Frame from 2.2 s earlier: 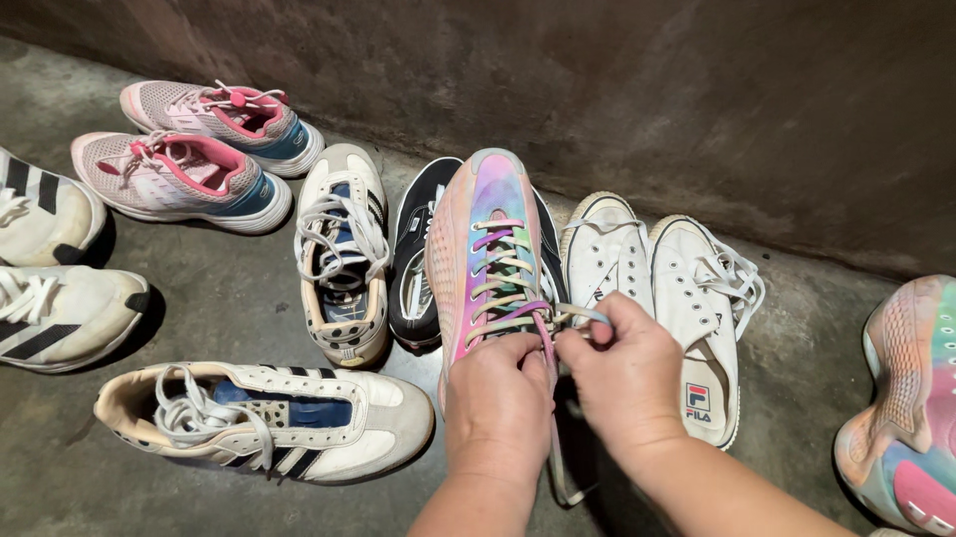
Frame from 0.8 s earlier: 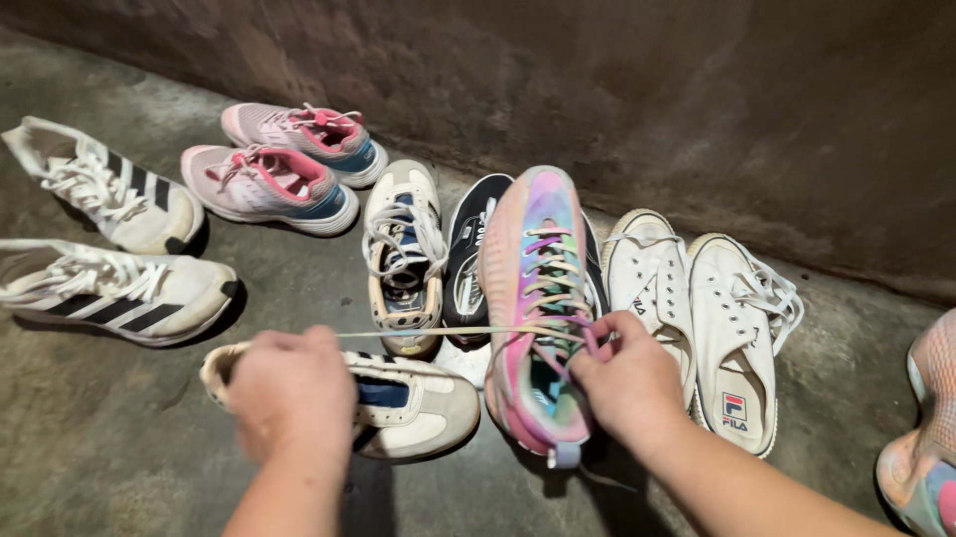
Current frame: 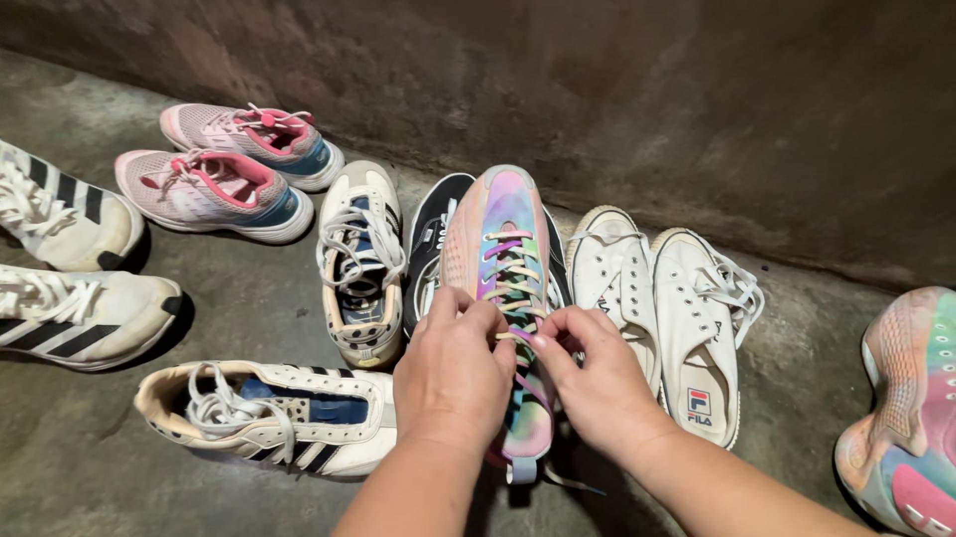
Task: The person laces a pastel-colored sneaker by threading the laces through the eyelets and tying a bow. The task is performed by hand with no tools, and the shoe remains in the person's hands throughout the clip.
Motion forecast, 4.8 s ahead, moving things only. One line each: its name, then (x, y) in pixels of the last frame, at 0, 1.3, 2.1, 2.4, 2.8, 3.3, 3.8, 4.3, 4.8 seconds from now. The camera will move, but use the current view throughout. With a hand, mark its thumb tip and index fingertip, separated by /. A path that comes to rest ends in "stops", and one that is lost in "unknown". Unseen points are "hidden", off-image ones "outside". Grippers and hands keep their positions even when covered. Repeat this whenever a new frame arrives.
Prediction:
pastel multicolored sneaker with laces: (502, 310) (504, 313) (543, 361) (556, 353) (571, 336) (571, 345) (543, 346) (536, 332) (509, 317)
left hand: (508, 344)/(496, 329) (516, 366)/(496, 365) (568, 265)/(558, 305) (609, 197)/(616, 239) (569, 300)/(564, 270) (613, 198)/(606, 171) (553, 248)/(589, 269) (547, 256)/(556, 235) (326, 351)/(312, 334)
right hand: (539, 344)/(546, 343) (539, 386)/(566, 376) (581, 304)/(573, 315) (610, 261)/(578, 269) (605, 301)/(595, 309) (635, 225)/(615, 221) (622, 247)/(604, 278) (587, 250)/(578, 233) (666, 333)/(658, 335)

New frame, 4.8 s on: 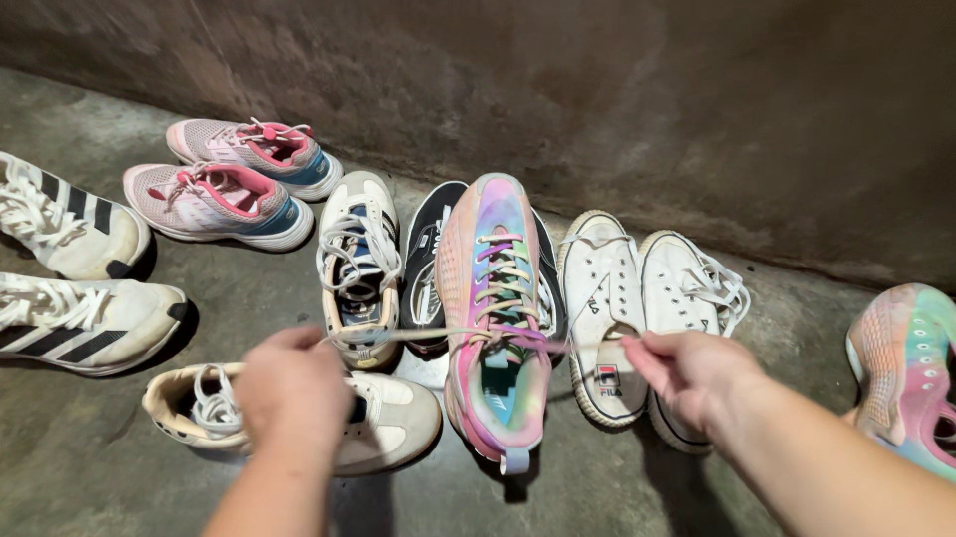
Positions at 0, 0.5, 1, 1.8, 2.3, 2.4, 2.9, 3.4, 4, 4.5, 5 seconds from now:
left hand: (325, 350)/(312, 334) (483, 344)/(475, 328) (471, 340)/(444, 342) (506, 318)/(514, 304) (511, 329)/(514, 312) (510, 329)/(508, 310) (497, 333)/(491, 326) (502, 325)/(507, 319) (510, 333)/(526, 310) (490, 326)/(500, 307) (442, 338)/(457, 321)
right hand: (649, 329)/(641, 331) (537, 362)/(555, 366) (577, 345)/(579, 367) (540, 325)/(519, 312) (524, 319)/(510, 327) (519, 322)/(507, 337) (523, 312)/(511, 325) (519, 345)/(512, 333) (527, 339)/(530, 326) (529, 330)/(543, 328) (555, 338)/(560, 348)

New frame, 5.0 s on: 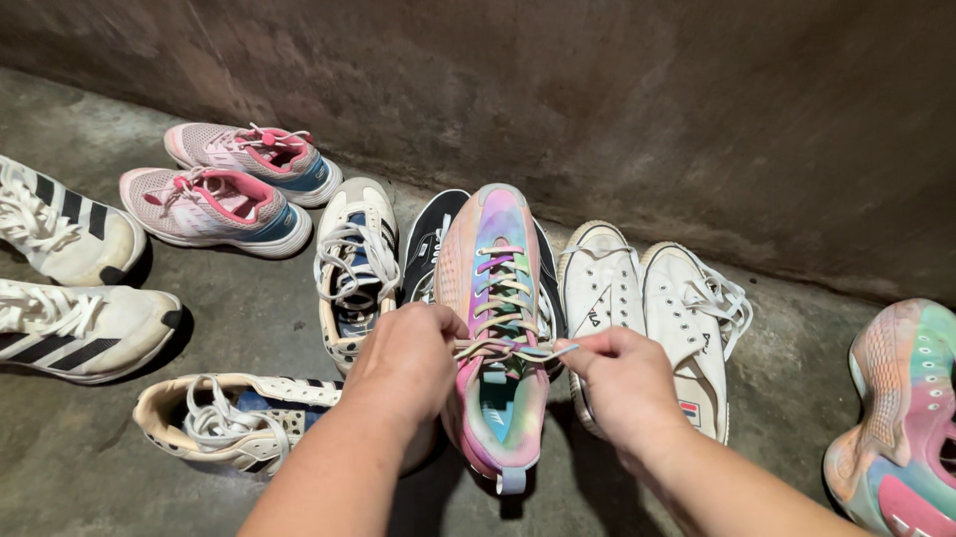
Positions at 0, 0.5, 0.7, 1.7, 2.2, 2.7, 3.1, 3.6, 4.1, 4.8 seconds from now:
left hand: (448, 349)/(462, 331) (482, 349)/(463, 363) (491, 329)/(465, 354) (499, 337)/(524, 365) (512, 336)/(528, 371) (524, 353)/(529, 384) (526, 345)/(530, 374) (494, 335)/(498, 354) (481, 328)/(486, 351) (476, 306)/(490, 315)
right hand: (562, 349)/(567, 359) (544, 362)/(561, 384) (549, 373)/(566, 397) (554, 395)/(540, 410) (539, 402)/(538, 415) (529, 398)/(531, 422) (527, 387)/(542, 419) (544, 366)/(556, 400) (560, 324)/(579, 363) (556, 309)/(556, 351)

